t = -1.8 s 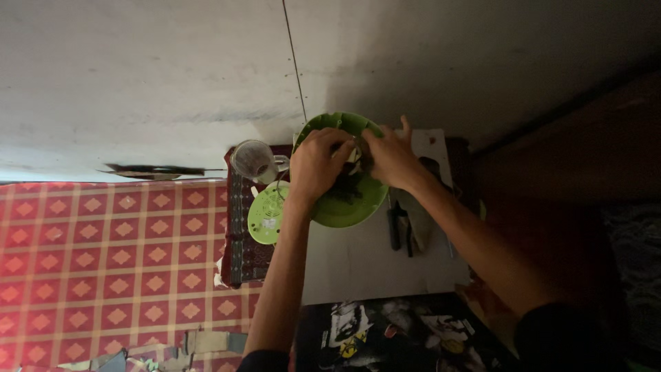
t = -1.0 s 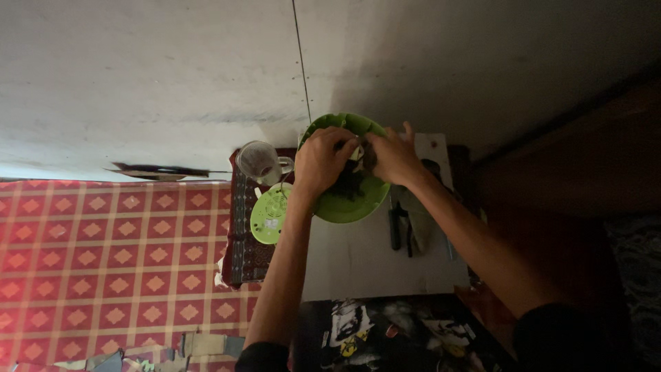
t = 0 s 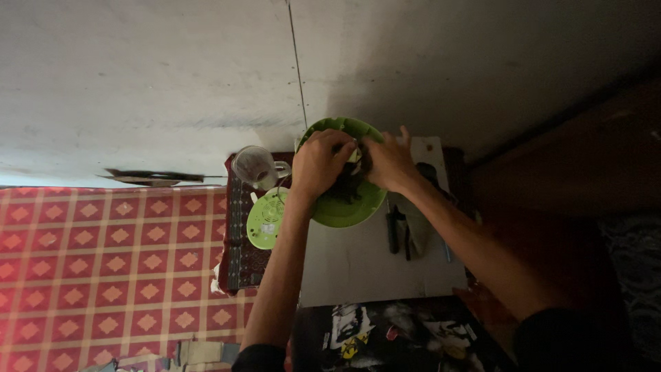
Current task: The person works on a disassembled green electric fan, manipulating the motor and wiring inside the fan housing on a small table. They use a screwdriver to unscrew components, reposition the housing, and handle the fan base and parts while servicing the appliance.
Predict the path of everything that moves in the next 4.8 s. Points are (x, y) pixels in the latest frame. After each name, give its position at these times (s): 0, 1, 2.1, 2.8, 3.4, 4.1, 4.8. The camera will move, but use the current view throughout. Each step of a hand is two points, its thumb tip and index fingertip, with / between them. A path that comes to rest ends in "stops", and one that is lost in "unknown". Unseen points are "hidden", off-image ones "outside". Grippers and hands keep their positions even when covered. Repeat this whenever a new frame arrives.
green plastic motor housing: (342, 173) (346, 175) (377, 191) (373, 184) (370, 180) stops
left hand: (351, 144)/(350, 143) (357, 147)/(355, 146) (394, 169)/(391, 165) (386, 190)/(388, 186) (386, 177)/(384, 176) (377, 176)/(377, 173) (375, 180)/(376, 178)
right hand: (368, 174)/(367, 148) (360, 178)/(365, 156) (392, 190)/(389, 163) (403, 195)/(406, 193) (397, 194)/(397, 197) (396, 189)/(395, 196) (393, 197)/(393, 191)

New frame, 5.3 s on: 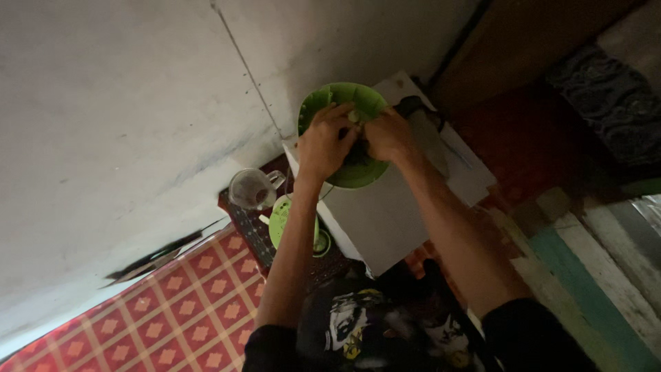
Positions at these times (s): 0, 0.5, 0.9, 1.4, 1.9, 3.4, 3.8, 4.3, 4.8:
green plastic motor housing: (346, 135) (347, 137) (346, 154) (349, 158) (347, 166) (381, 144) (386, 161) (388, 160) (385, 147)
left hand: (355, 129)/(355, 127) (352, 125)/(353, 123) (300, 130)/(304, 124) (309, 131)/(314, 126) (283, 150)/(290, 134) (308, 117)/(323, 109) (330, 139)/(339, 130) (334, 139)/(345, 137) (323, 139)/(337, 135)
right hand: (374, 143)/(375, 142) (376, 149)/(377, 150) (375, 169)/(375, 166) (372, 160)/(368, 138) (348, 181)/(337, 138) (389, 113)/(381, 102) (389, 135)/(381, 129) (392, 133)/(380, 130) (392, 119)/(380, 118)

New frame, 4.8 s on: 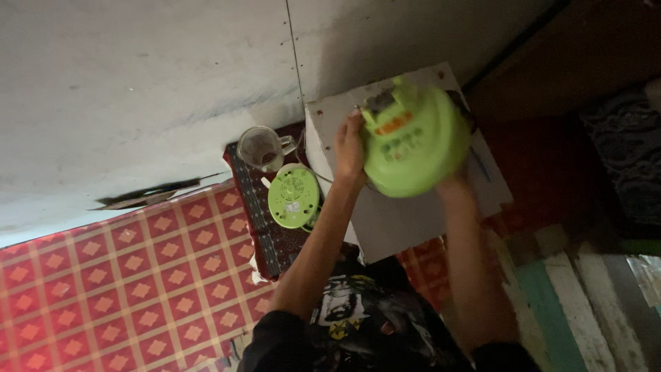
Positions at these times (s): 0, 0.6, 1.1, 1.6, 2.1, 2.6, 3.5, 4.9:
green plastic motor housing: (413, 139) (359, 118) (351, 115) (351, 107) (365, 109) (371, 109) (377, 108) (385, 98)
left hand: (354, 116)/(367, 116) (344, 128)/(351, 105) (338, 131)/(351, 125) (344, 136)/(359, 140) (280, 129)/(297, 137) (369, 131)/(336, 95) (363, 127)/(341, 94) (340, 86)/(337, 67)
right hand: (429, 112)/(416, 109) (377, 140)/(384, 91) (364, 144)/(368, 92) (359, 128)/(377, 84) (375, 122)/(389, 91) (374, 127)/(390, 89) (377, 135)/(373, 89) (374, 125)/(381, 76)

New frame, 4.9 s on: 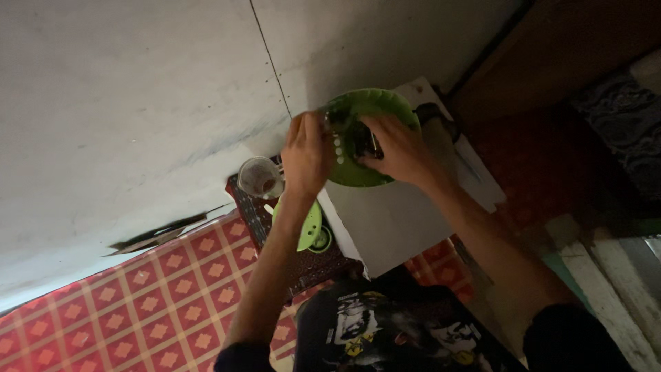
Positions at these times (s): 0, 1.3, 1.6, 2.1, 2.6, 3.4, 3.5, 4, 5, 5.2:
green plastic motor housing: (367, 137) (367, 147) (372, 150) (378, 153) (390, 150) (394, 150) (395, 148) (389, 149) (383, 139) (380, 138)
left hand: (325, 133)/(320, 118) (328, 174)/(316, 161) (335, 178)/(323, 166) (340, 182)/(331, 171) (357, 191)/(348, 178) (358, 195)/(351, 179) (360, 194)/(352, 180) (361, 194)/(355, 179) (363, 185)/(349, 171) (362, 186)/(349, 171)
right hand: (361, 159)/(361, 117) (385, 184)/(379, 175) (391, 182)/(383, 169) (378, 200)/(378, 189) (384, 194)/(380, 170) (384, 184)/(389, 169) (386, 176)/(397, 172) (369, 169)/(400, 145) (379, 169)/(380, 161) (380, 169)/(379, 157)

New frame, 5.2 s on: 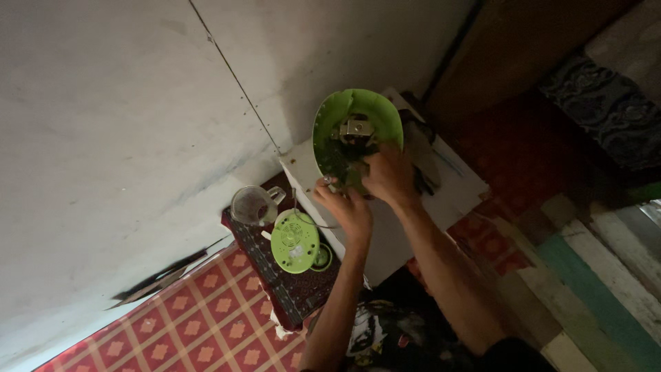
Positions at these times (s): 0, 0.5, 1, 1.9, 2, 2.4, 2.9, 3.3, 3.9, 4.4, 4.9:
green plastic motor housing: (357, 141) (361, 142) (362, 143) (351, 144) (352, 144) (350, 147) (334, 151) (332, 151) stops
black-handled screwdriver: hidden (408, 185) (408, 185) (408, 185) (408, 185) (408, 185) (408, 185) (408, 184) (408, 182) (364, 178) (339, 166)
left hand: (348, 189)/(333, 176) (351, 196)/(334, 181) (353, 192)/(333, 180) (355, 188)/(333, 181) (351, 190)/(334, 182) (346, 197)/(329, 181) (351, 190)/(324, 187) (342, 199)/(303, 197) (309, 190)/(296, 187) (316, 194)/(323, 194) (268, 137)/(274, 118)
right hand: (363, 170)/(361, 159) (362, 175)/(367, 165) (350, 170)/(361, 136) (344, 177)/(348, 160) (341, 175)/(348, 142) (340, 172)/(340, 150) (333, 177)/(326, 163) (392, 172)/(387, 163) (411, 190)/(410, 175) (374, 185)/(371, 172) (344, 176)/(348, 162)

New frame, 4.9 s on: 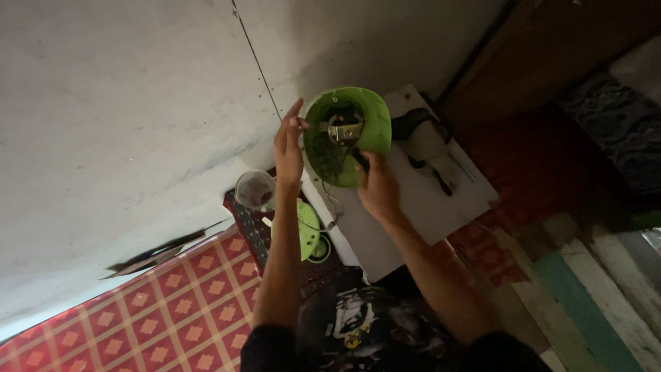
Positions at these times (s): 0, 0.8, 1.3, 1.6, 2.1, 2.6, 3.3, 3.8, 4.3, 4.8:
black-handled screwdriver: (356, 155) (356, 153) (379, 167) (386, 143) (369, 166) (387, 167) (369, 180) (376, 179) (373, 179) (391, 170)
left hand: (292, 119)/(298, 102) (299, 117)/(310, 103) (286, 138)/(296, 131) (300, 153)/(299, 151) (351, 174)/(333, 160) (331, 180)/(326, 178) (364, 177)/(352, 172) (347, 165)/(337, 167) (356, 168)/(332, 174) (319, 156)/(312, 155)
right hand: (358, 166)/(364, 154) (366, 173)/(356, 183) (391, 179)/(393, 167) (404, 151)/(407, 144) (392, 163)/(391, 163) (404, 170)/(399, 164) (386, 190)/(381, 182) (393, 191)/(385, 180) (380, 192)/(381, 178) (395, 175)/(394, 169)

